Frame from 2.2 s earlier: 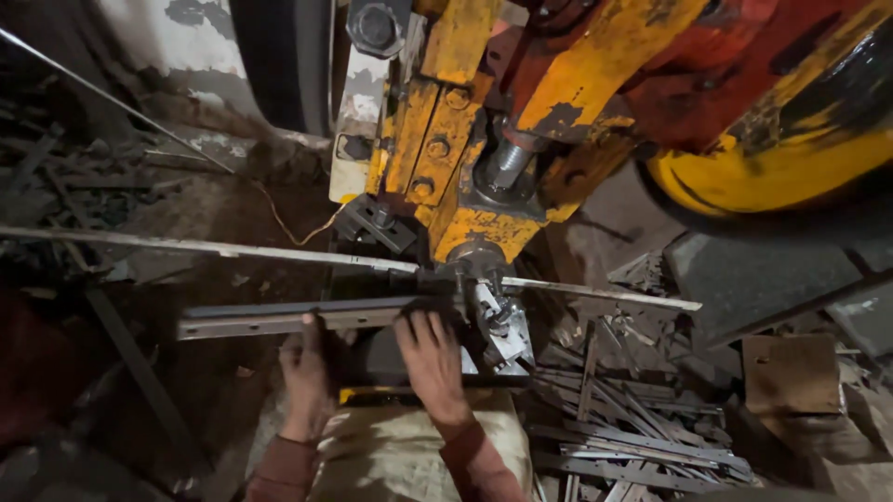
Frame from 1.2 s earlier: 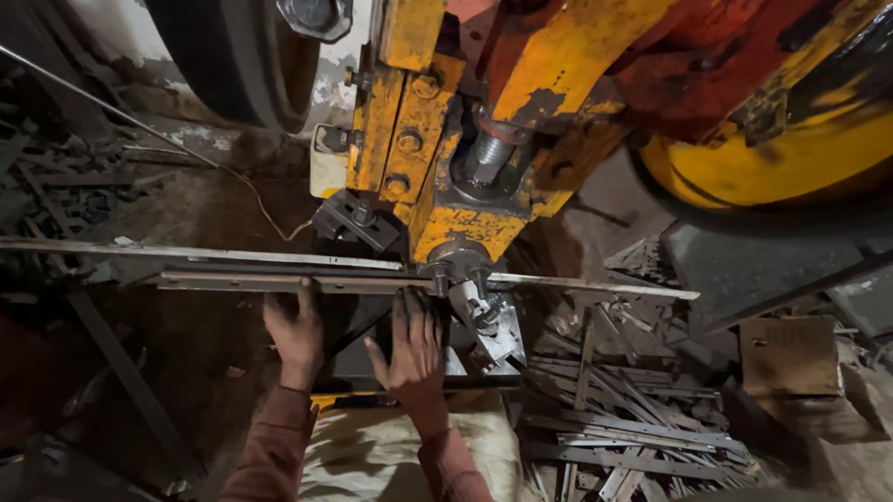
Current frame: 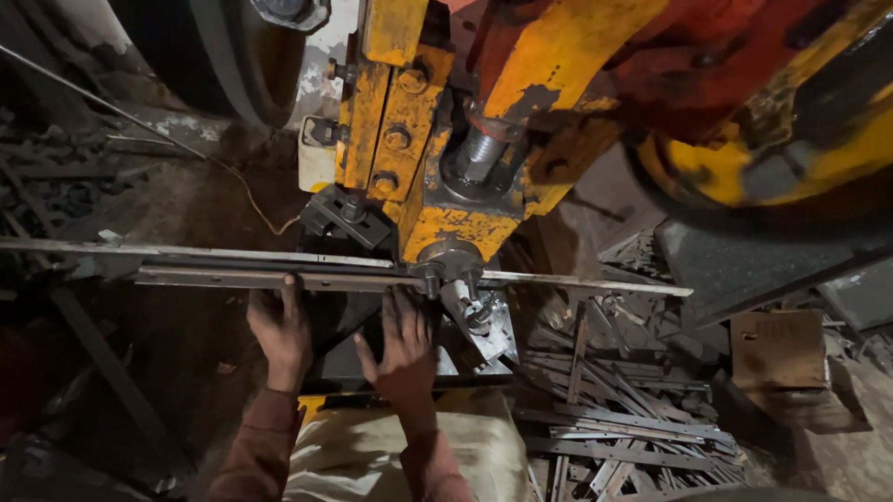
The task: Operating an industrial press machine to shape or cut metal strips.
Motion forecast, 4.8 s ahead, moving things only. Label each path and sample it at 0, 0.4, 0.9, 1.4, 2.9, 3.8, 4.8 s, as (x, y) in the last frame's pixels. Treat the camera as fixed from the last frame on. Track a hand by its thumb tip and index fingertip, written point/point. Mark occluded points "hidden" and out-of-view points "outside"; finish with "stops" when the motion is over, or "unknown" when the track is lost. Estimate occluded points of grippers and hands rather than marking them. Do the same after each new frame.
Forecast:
steel angle strip with punched holes: (282, 276) (286, 273) (288, 275) (283, 274) (341, 276) stops
left hand: (289, 275)/(286, 274) (293, 273)/(286, 265) (292, 274)/(288, 274) (296, 270)/(291, 272) (314, 281)/(327, 278) stops
right hand: (358, 333)/(387, 293) (358, 330)/(390, 288) (361, 329)/(391, 288) (359, 331)/(390, 286) (369, 321)/(409, 282) stops

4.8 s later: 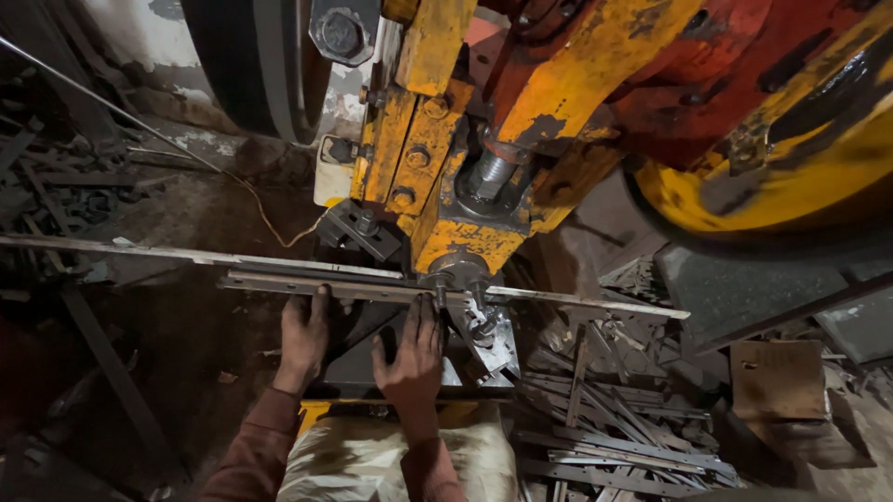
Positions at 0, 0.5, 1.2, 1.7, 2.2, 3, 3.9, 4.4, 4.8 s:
steel angle strip with punched holes: (346, 287) (345, 288) (346, 288) (349, 286) (379, 293) (434, 294) stops
left hand: (321, 287)/(331, 291) (321, 292)/(328, 287) (326, 288)/(331, 293) (327, 284)/(339, 292) (350, 297)/(362, 306) (333, 290)/(341, 292) stops
right hand: (379, 337)/(418, 296) (379, 341)/(419, 300) (383, 337)/(421, 297) (383, 337)/(423, 296) (383, 336)/(423, 298) (387, 332)/(434, 298) (395, 328)/(433, 296) stops

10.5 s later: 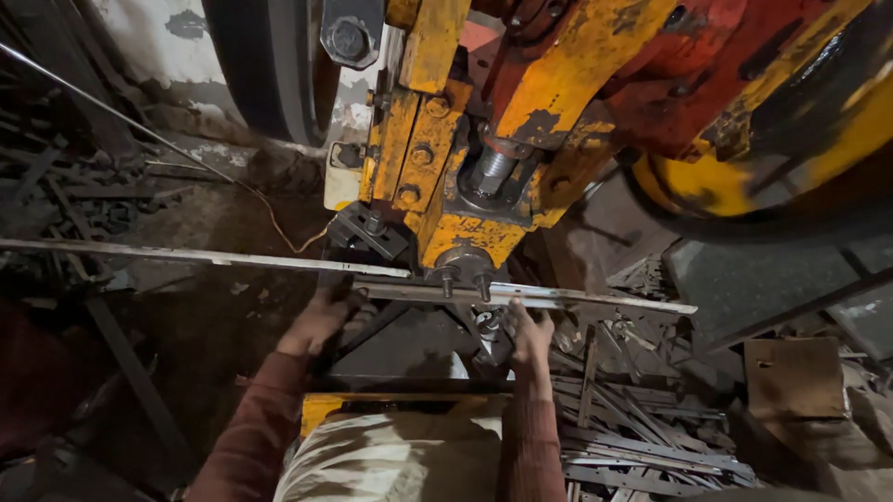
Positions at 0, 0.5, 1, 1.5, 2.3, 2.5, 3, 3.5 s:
steel angle strip with punched holes: (458, 294) (495, 294) (512, 294) stops
left hand: (359, 294)/(363, 285) (416, 302)/(393, 305) (426, 304)/(402, 304) (425, 300)/(398, 309) (424, 301)/(392, 320) (424, 297)/(402, 306) (424, 303)/(394, 318) (422, 304)/(391, 316)
right hand: (513, 300)/(514, 300) (518, 301)/(518, 300) (521, 302)/(533, 293) (521, 302)/(553, 295) (521, 301)/(540, 297) (522, 302)/(536, 298) stops

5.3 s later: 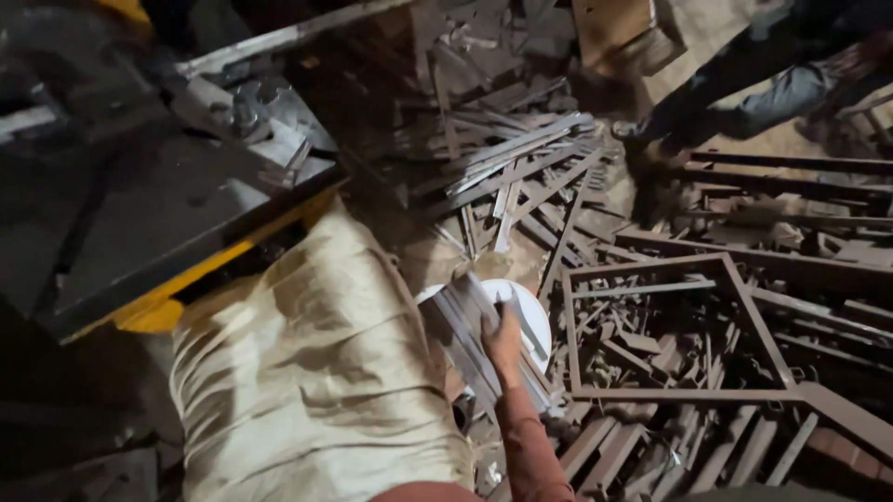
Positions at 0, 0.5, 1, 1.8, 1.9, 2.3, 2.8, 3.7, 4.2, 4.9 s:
steel angle strip with punched holes: (488, 328) (509, 339) (509, 339) hidden hidden hidden hidden hidden hidden hidden
plain steel angle strip: hidden (473, 349) (488, 354) (450, 306) (392, 322) outside outside outside stops
right hand: (480, 315)/(490, 299) (472, 353)/(480, 347) (474, 359)/(487, 344) (488, 307)/(488, 294) (415, 309)/(410, 297) (175, 284)/(133, 240) (104, 249)/(84, 175) (83, 243)/(60, 174) (81, 244)/(62, 174) (94, 245)/(70, 174)

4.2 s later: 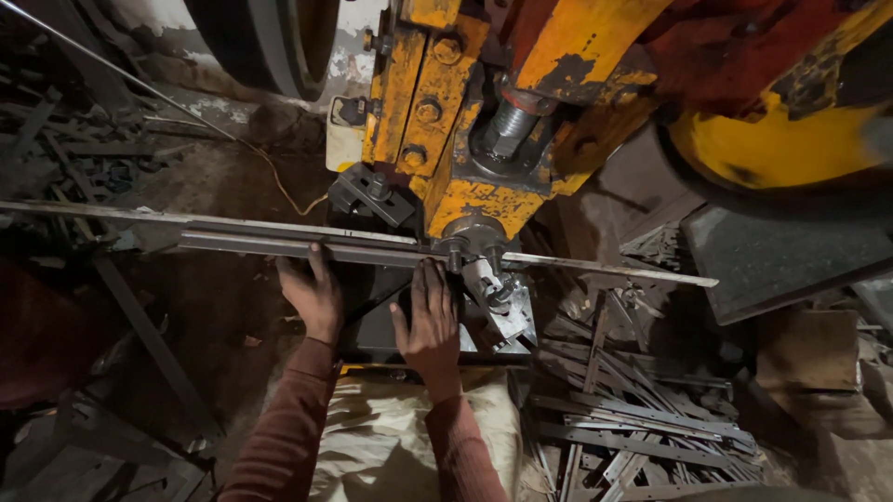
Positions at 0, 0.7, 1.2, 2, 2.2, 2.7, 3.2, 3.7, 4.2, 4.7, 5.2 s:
plain steel angle strip: (313, 248) (309, 249) (309, 248) (316, 247) (316, 247) (321, 247) (356, 243) stops
left hand: (316, 244)/(297, 241) (312, 247)/(295, 243) (312, 247)/(298, 245) (316, 245)/(301, 245) (315, 244)/(298, 241) (321, 244)/(299, 241) (321, 244)/(319, 238) stops
right hand: (395, 301)/(420, 265) (393, 303)/(417, 265) (395, 302)/(418, 264) (395, 303)/(421, 264) (395, 303)/(422, 263) (396, 303)/(427, 263) (399, 298)/(440, 263) (400, 295)/(447, 262) stops

